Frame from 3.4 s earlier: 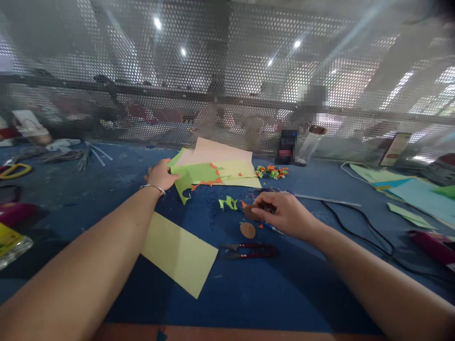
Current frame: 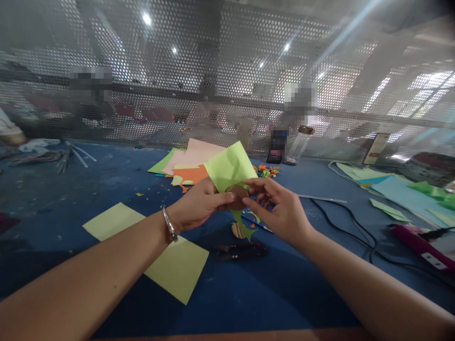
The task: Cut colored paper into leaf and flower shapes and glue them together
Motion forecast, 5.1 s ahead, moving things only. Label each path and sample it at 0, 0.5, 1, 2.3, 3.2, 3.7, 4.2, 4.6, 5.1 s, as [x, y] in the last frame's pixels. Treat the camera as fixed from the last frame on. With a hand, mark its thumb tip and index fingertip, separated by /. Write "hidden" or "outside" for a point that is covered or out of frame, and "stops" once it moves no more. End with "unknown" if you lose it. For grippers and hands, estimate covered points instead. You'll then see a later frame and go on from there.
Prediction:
green paper sheet with cut edges: [230, 169] [239, 164] [202, 160] [201, 158] [232, 160] [230, 165] [232, 164] [237, 161] [249, 157]
larger brown cardboard disc: [237, 197] [241, 195] [213, 174] [212, 173] [236, 190] [240, 191] [240, 192] [237, 190] [236, 189]
dark red thread snips: [240, 251] [240, 251] [240, 251] [252, 224] [256, 188] stops
left hand: [246, 197]/[248, 189] [250, 197]/[253, 189] [219, 171]/[220, 170] [219, 171]/[219, 170] [244, 189]/[248, 185] [248, 192]/[250, 188] [246, 192]/[250, 189] [245, 191]/[242, 180] [246, 188]/[235, 165]
right hand: [246, 201]/[244, 185] [248, 194]/[252, 181] [247, 221]/[249, 223] [264, 229]/[269, 220] [253, 188]/[253, 197] [254, 189]/[259, 202] [254, 189]/[263, 205] stops

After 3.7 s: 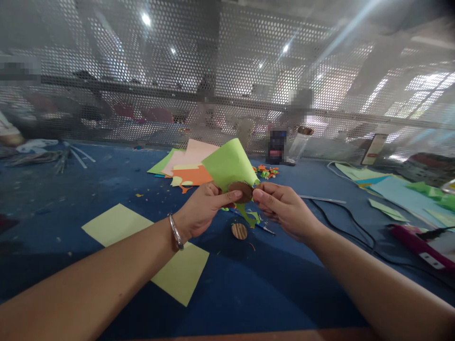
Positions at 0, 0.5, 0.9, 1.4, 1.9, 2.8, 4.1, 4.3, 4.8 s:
green paper sheet with cut edges: [230, 166] [232, 165] [237, 163] [249, 158] [251, 161] [262, 168] [267, 169] stops
left hand: [248, 194]/[250, 189] [246, 193]/[250, 190] [245, 193]/[243, 181] [246, 189]/[235, 166] [246, 191]/[235, 170] [249, 199]/[246, 188] [247, 194]/[249, 189] stops
right hand: [254, 190]/[260, 203] [254, 190]/[263, 206] [254, 190]/[261, 207] [254, 189]/[261, 207] [254, 188]/[262, 207] [254, 192]/[264, 211] stops

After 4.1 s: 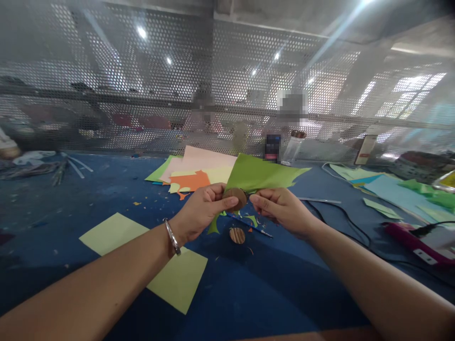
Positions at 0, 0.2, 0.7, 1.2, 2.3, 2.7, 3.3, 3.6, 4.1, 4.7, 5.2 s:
green paper sheet with cut edges: [260, 174] [260, 175] [259, 177] [256, 176] [254, 175] [251, 172] [257, 183] [259, 183] [257, 184] stops
larger brown cardboard disc: [234, 199] [234, 199] [235, 200] [233, 201] [227, 192] [226, 192] [235, 202] [235, 202] [235, 205] [236, 211] [237, 214]
dark red thread snips: [252, 193] [251, 194] [252, 194] [252, 194] [249, 191] [248, 192] [250, 196] [250, 196] [248, 200] [248, 204] [249, 206]
left hand: [242, 199]/[244, 194] [242, 201]/[244, 194] [243, 202]/[242, 197] [243, 202]/[242, 198] [239, 192]/[237, 188] [237, 191]/[235, 188] [246, 207]/[244, 207] [245, 207]/[243, 201] [245, 211]/[243, 209] [248, 220]/[244, 218] [246, 222]/[243, 222]
right hand: [250, 196]/[259, 213] [249, 197]/[258, 213] [250, 197]/[260, 214] [251, 198]/[263, 214] [249, 193]/[248, 208] [250, 191]/[250, 209] [248, 196]/[253, 216] [247, 198]/[255, 217] [247, 204]/[259, 219] [247, 209]/[263, 221] [246, 212]/[262, 223]

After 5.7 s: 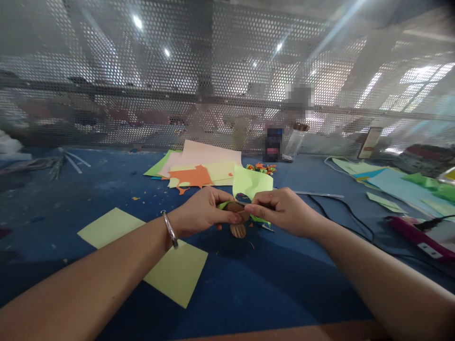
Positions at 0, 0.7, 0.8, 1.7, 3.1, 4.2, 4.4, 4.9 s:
green paper sheet with cut edges: [252, 182] [239, 191] [239, 191] [245, 193] [246, 185] [248, 186] [247, 188] [245, 190]
larger brown cardboard disc: [237, 212] [235, 207] [236, 207] [235, 190] [238, 197] [238, 199] [237, 201] [236, 204]
dark red thread snips: [250, 201] [256, 198] [256, 198] [255, 187] [254, 191] [254, 194] [254, 195] [251, 197]
left hand: [246, 220]/[244, 219] [248, 215]/[241, 207] [248, 218]/[240, 207] [245, 191]/[248, 187] [248, 201]/[247, 199] [246, 207]/[246, 205] [244, 208]/[244, 209] [240, 210]/[238, 213]
right hand: [245, 209]/[259, 221] [244, 206]/[250, 209] [243, 209]/[248, 209] [255, 185]/[253, 200] [253, 195]/[258, 212] [250, 198]/[260, 213] [251, 198]/[261, 213] [248, 203]/[252, 214]

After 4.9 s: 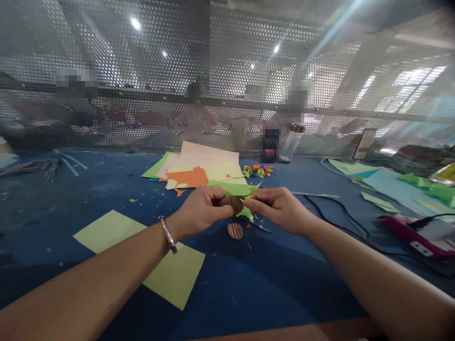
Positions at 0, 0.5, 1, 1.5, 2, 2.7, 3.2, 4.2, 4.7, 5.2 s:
green paper sheet with cut edges: [240, 191] [230, 194] stops
larger brown cardboard disc: [232, 206] [230, 201] [234, 194] [232, 196] [233, 198] [232, 202] [232, 204] [233, 210] [218, 217] [198, 223]
dark red thread snips: [247, 198] [246, 193] [258, 191] [249, 191] [249, 193] [249, 196] [248, 196] [247, 202] [255, 189] [253, 205]
left hand: [236, 211]/[234, 214] [235, 208]/[235, 209] [244, 196]/[241, 195] [241, 199]/[241, 197] [242, 202]/[243, 200] [239, 207]/[240, 207] [240, 208]/[237, 209] [240, 218]/[229, 222] [227, 221]/[224, 220] [192, 190]/[184, 193]
right hand: [244, 204]/[248, 214] [242, 199]/[250, 210] [241, 197]/[246, 201] [245, 193]/[250, 209] [246, 197]/[254, 213] [246, 201]/[254, 215] [246, 201]/[258, 215] [242, 208]/[253, 219] [249, 192]/[265, 205] [243, 211]/[259, 213]

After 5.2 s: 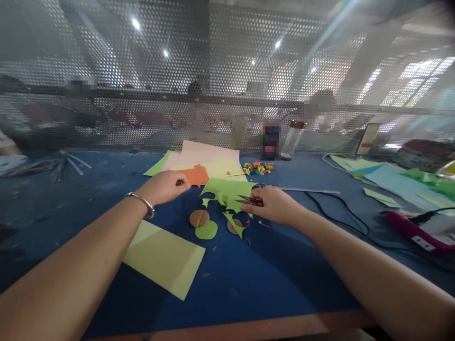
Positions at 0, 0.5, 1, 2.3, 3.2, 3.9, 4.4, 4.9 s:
dark red thread snips: [252, 201] [248, 202] [249, 199] [243, 206] [247, 195] [248, 193] [245, 200] [243, 204]
small ridged cardboard disc: [235, 226] [235, 226] [235, 226] [234, 221] [234, 199] [232, 198] hidden hidden
orange paper sheet: [194, 175] [191, 176] hidden [213, 157] [239, 180] [233, 174] [231, 177] [231, 183]
left hand: [192, 187]/[185, 190] [187, 183]/[182, 172] unknown
right hand: [242, 207]/[258, 209] [249, 208]/[253, 211] [248, 205]/[253, 206] [234, 219]/[241, 219] [239, 204]/[244, 205] [238, 201]/[240, 197] [240, 208]/[235, 195] [238, 214]/[231, 200]

